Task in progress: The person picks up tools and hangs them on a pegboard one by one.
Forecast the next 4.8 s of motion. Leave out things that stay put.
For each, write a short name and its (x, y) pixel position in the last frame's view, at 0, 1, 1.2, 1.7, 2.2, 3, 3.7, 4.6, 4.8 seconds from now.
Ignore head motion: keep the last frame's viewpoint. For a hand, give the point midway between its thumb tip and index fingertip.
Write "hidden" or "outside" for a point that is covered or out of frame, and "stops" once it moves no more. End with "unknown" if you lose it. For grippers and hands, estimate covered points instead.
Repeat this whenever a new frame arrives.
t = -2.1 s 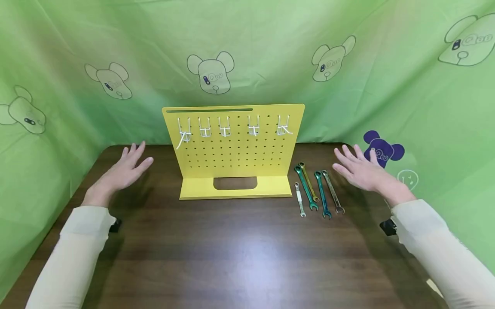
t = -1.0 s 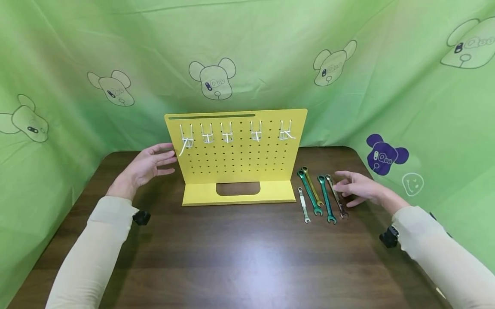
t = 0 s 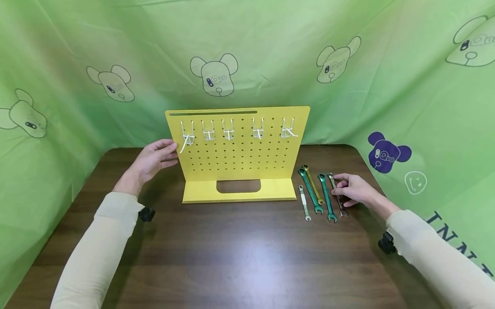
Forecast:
large silver wrench: (338, 194) (340, 193) (340, 192) (318, 177) (286, 183) (232, 182) (204, 181) (194, 179) (194, 177)
right hand: (345, 184) (345, 186) (346, 185) (325, 172) (292, 176) (240, 177) (211, 174) (202, 171) (202, 171)

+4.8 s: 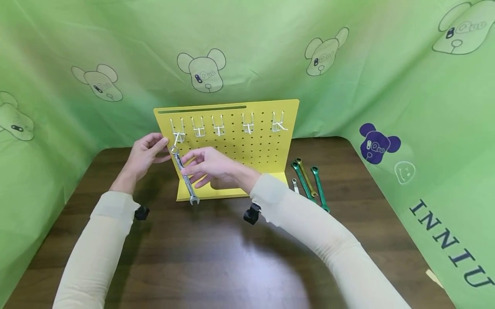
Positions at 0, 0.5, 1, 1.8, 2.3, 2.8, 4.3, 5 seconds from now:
large silver wrench: (184, 175) (181, 171) (183, 167) (184, 160) (185, 158) (184, 155) stops
right hand: (193, 169) (191, 168) (192, 162) (194, 154) (195, 154) (197, 154) (331, 179) (328, 180)

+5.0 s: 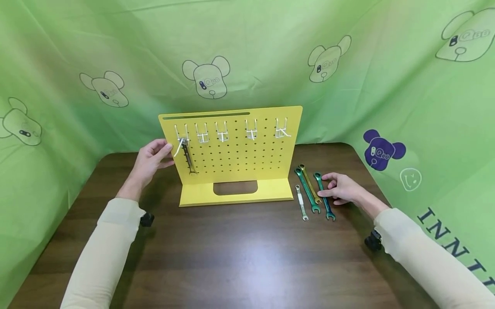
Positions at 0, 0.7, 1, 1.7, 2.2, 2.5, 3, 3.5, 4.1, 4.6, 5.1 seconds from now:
green ratchet wrench: (324, 196) (324, 195) (326, 195) (328, 194) (327, 193) (325, 193) (308, 187) (283, 186) (232, 184) (213, 175) (211, 171)
right hand: (332, 186) (332, 186) (333, 186) (335, 186) (334, 185) (332, 184) (315, 177) (290, 176) (241, 175) (222, 164) (220, 161)

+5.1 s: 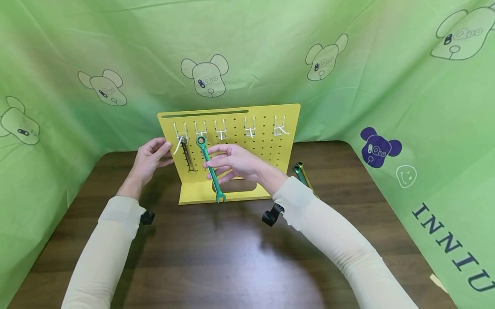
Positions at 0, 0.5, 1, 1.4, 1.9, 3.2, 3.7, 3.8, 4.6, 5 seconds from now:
green ratchet wrench: (210, 169) (211, 169) (209, 163) (207, 161) (206, 159) (206, 154) stops
right hand: (219, 159) (219, 159) (220, 160) (218, 157) (218, 155) (219, 153) (223, 157) (225, 159) (314, 165) (324, 173)

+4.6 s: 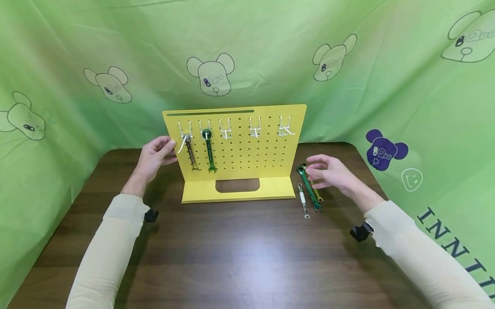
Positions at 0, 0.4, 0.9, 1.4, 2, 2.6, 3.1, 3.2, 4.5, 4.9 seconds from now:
right hand: (319, 166) (329, 175) (324, 180) (323, 180) (324, 181) (328, 181) (330, 182) (330, 182) (319, 174) (317, 178)

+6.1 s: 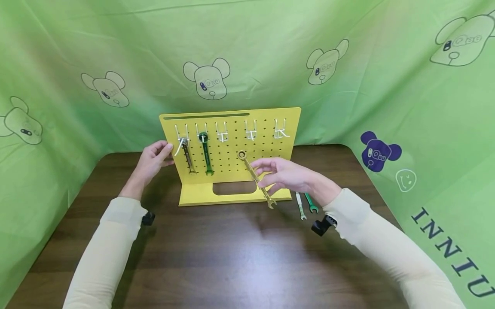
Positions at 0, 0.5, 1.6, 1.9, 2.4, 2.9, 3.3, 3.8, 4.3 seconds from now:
gold wrench: (257, 180) (238, 172) (236, 168) (235, 169) (232, 169) (230, 168) (228, 166) (223, 162) (224, 158)
right hand: (266, 176) (248, 170) (246, 165) (245, 165) (243, 166) (240, 166) (239, 165) stops

